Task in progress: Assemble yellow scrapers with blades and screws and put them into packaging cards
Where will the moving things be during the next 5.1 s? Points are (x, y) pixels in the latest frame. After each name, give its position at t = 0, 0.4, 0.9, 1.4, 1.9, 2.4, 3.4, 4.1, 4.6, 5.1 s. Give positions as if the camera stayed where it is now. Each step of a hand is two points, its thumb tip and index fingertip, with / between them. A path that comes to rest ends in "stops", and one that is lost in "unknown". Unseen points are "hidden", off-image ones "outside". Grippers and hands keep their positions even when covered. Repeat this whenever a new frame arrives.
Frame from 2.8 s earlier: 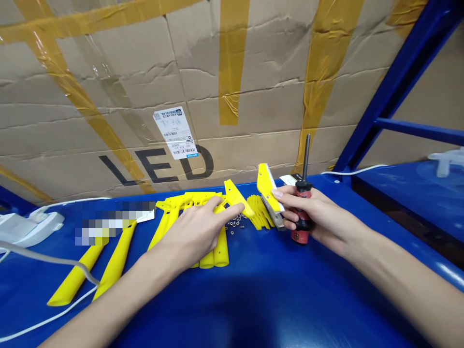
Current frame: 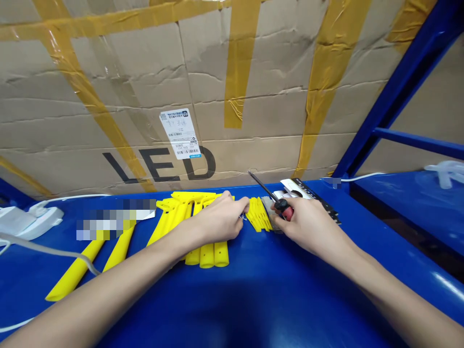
red and black screwdriver: (279, 205) (278, 204) (277, 213) (275, 211) (284, 216) hidden hidden (246, 209) (225, 216) (269, 201)
yellow scraper handle: (120, 248) (120, 248) (120, 248) (120, 248) (120, 248) (120, 248) (120, 248) (107, 256) (100, 259) (128, 228)
black and white packaging card: (137, 210) (137, 210) (137, 210) (137, 210) (137, 210) (137, 210) (137, 210) (137, 210) (145, 203) (171, 186)
left hand: (241, 218)/(246, 216) (225, 205)/(230, 203) (221, 234)/(217, 225) (227, 249)/(225, 223) (236, 260)/(232, 228) (234, 229)/(236, 217) (249, 225)/(251, 228) (166, 211)/(167, 213) (128, 219)/(127, 213) (151, 198)/(150, 195)
right hand: (276, 216)/(285, 221) (272, 215)/(268, 210) (272, 213)/(273, 207) (269, 210)/(271, 207) (280, 217)/(280, 212) unknown

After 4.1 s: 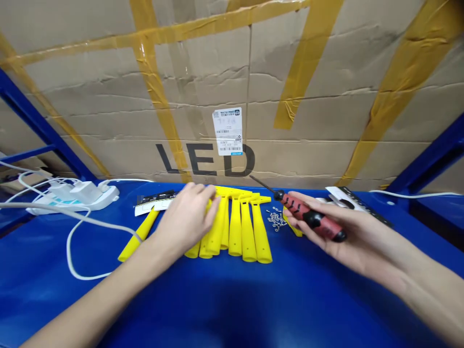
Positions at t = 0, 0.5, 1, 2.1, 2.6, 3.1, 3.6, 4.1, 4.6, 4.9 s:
red and black screwdriver: (299, 210) (281, 213) (327, 205) (339, 200) (360, 198) (384, 190) (381, 191) (387, 193) (380, 193) (406, 183)
yellow scraper handle: (176, 230) (168, 234) (198, 211) (255, 191) (280, 184) (312, 171) (309, 176) (321, 184) (350, 188) (341, 186)
black and white packaging card: (165, 199) (179, 192) (205, 179) (276, 211) (293, 203) (308, 190) (303, 199) (309, 200) (287, 200) (273, 198)
small yellow clamp plate: hidden hidden hidden hidden hidden hidden hidden hidden (337, 199) (358, 190)
thin steel scraper blade: hidden hidden hidden hidden hidden hidden hidden hidden (345, 196) (367, 188)
left hand: (217, 200)/(214, 203) (180, 203)/(177, 198) (204, 187)/(201, 184) (239, 193)/(228, 181) (222, 202)/(215, 201) (281, 237)/(271, 228) (242, 175)/(246, 180) (275, 195)/(308, 169) (279, 202)/(317, 183) (271, 193)/(288, 180)
right hand: (304, 203)/(293, 192) (272, 216)/(272, 206) (304, 207)/(300, 206) (306, 214)/(305, 193) (324, 210)/(323, 190) (341, 200)/(348, 184) (345, 207)/(338, 184) (352, 206)/(345, 186) (341, 210)/(335, 182) (364, 201)/(357, 173)

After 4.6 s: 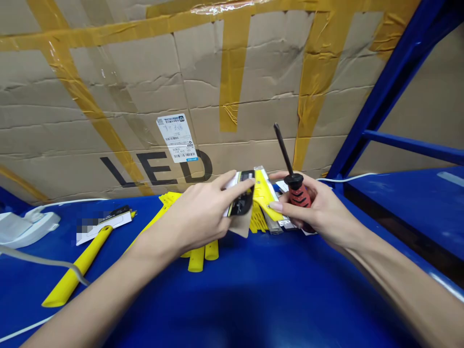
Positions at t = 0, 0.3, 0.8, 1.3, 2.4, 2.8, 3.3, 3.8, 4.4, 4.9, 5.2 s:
red and black screwdriver: (296, 187) (315, 175) (337, 169) (371, 157) (354, 178) (366, 169) (319, 190) (293, 202) (298, 202) (296, 204) (296, 200)
yellow scraper handle: (250, 190) (253, 188) (261, 179) (292, 142) (287, 157) (287, 154) (240, 230) (217, 244) (201, 241) (204, 248) (206, 248)
black and white packaging card: (241, 200) (229, 201) (211, 195) (272, 182) (292, 195) (298, 199) (286, 192) stops
small yellow clamp plate: (268, 196) (285, 185) (302, 177) (331, 154) (322, 174) (326, 168) (285, 203) (248, 197) (229, 196) stops
thin steel scraper blade: (273, 192) (291, 182) (308, 174) hidden hidden hidden (290, 198) (251, 192) (232, 192) stops
left hand: (221, 206)/(253, 183) (213, 199)/(232, 183) (195, 189)/(208, 183) (277, 193)/(272, 178) unknown
right hand: (268, 206)/(268, 180) (286, 196)/(286, 170) (304, 183)/(307, 163) (332, 163)/(338, 151) (327, 179)/(329, 171) (332, 177)/(334, 163) (295, 210)/(291, 190) (293, 220)/(291, 195) (304, 204)/(298, 194) (302, 192)/(299, 194) (299, 202)/(304, 179)

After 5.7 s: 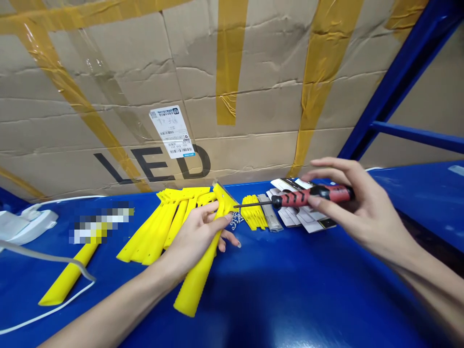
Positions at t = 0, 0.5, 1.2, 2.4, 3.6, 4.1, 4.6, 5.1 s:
yellow scraper handle: (204, 254) (203, 253) (205, 257) (199, 258) (204, 260) stops
left hand: (237, 213)/(228, 206) (236, 211)/(223, 201) (238, 216)/(229, 202) (233, 216)/(228, 210) (232, 216)/(230, 210) (229, 214)/(218, 198) (237, 218)/(222, 197) (234, 216)/(222, 207)

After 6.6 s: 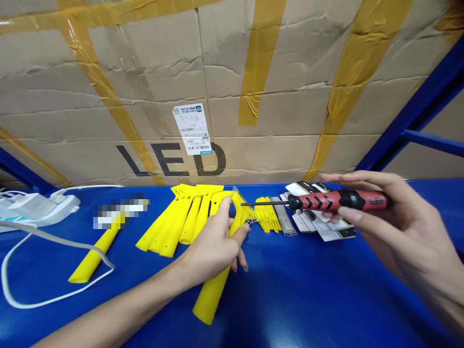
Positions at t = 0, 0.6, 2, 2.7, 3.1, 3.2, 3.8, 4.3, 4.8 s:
red and black screwdriver: (318, 201) (315, 205) (327, 194) (318, 198) (311, 205) (297, 205) (296, 193) (316, 198) (308, 203)
yellow scraper handle: (223, 261) (220, 260) (223, 259) (222, 220) (224, 219) (225, 221) (214, 215) (213, 213) (180, 209)
small yellow clamp plate: (243, 206) (242, 206) (245, 206) (251, 207) (256, 211) (258, 214) (265, 198) (280, 202) (276, 207)
thin steel scraper blade: (246, 201) (247, 202) (251, 201) (256, 198) (260, 200) (263, 203) (273, 191) (289, 196) (284, 200)
left hand: (250, 224)/(237, 202) (251, 221)/(237, 197) (255, 219)/(244, 200) (240, 220)/(248, 216) (239, 222)/(248, 226) (237, 222)/(244, 229) (225, 214)/(240, 216) (219, 212)/(247, 208) (199, 185)/(195, 175)
right hand: (339, 204)/(338, 184) (347, 199)/(340, 183) (358, 186)/(364, 184) (342, 187)/(349, 190) (282, 210)/(278, 203) (264, 209)/(268, 209) (264, 194)/(278, 202) (280, 198)/(292, 203) (275, 203)/(288, 209)

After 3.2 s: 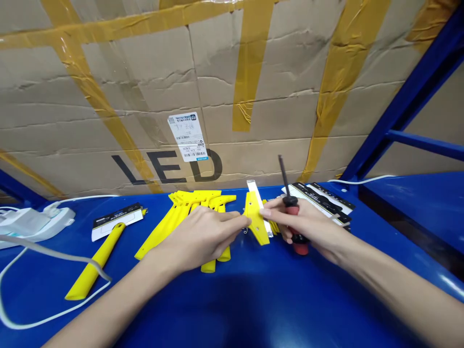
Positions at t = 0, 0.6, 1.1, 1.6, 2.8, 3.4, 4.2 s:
red and black screwdriver: (292, 208) (291, 197) (309, 200) (303, 206) (295, 201) (289, 205) (279, 209)
yellow scraper handle: (224, 227) (213, 221) (212, 219) (178, 217) (199, 223) (199, 223) hidden
small yellow clamp plate: (256, 217) (262, 202) (277, 205) (273, 210) (268, 212) (266, 216) (266, 216)
thin steel scraper blade: (260, 208) (269, 196) (285, 200) (280, 204) (286, 216) (281, 217) hidden
left hand: (236, 228)/(243, 235) (224, 220)/(238, 221) (218, 218)/(245, 212) (197, 192)/(193, 182) (268, 204)/(268, 201) (256, 203)/(260, 202) (236, 241)/(247, 244)
right hand: (262, 214)/(265, 213) (261, 199)/(274, 206) (276, 202)/(288, 206) (271, 207)/(285, 212) (290, 214)/(290, 215) (285, 216)/(284, 219) (270, 224)/(266, 210)

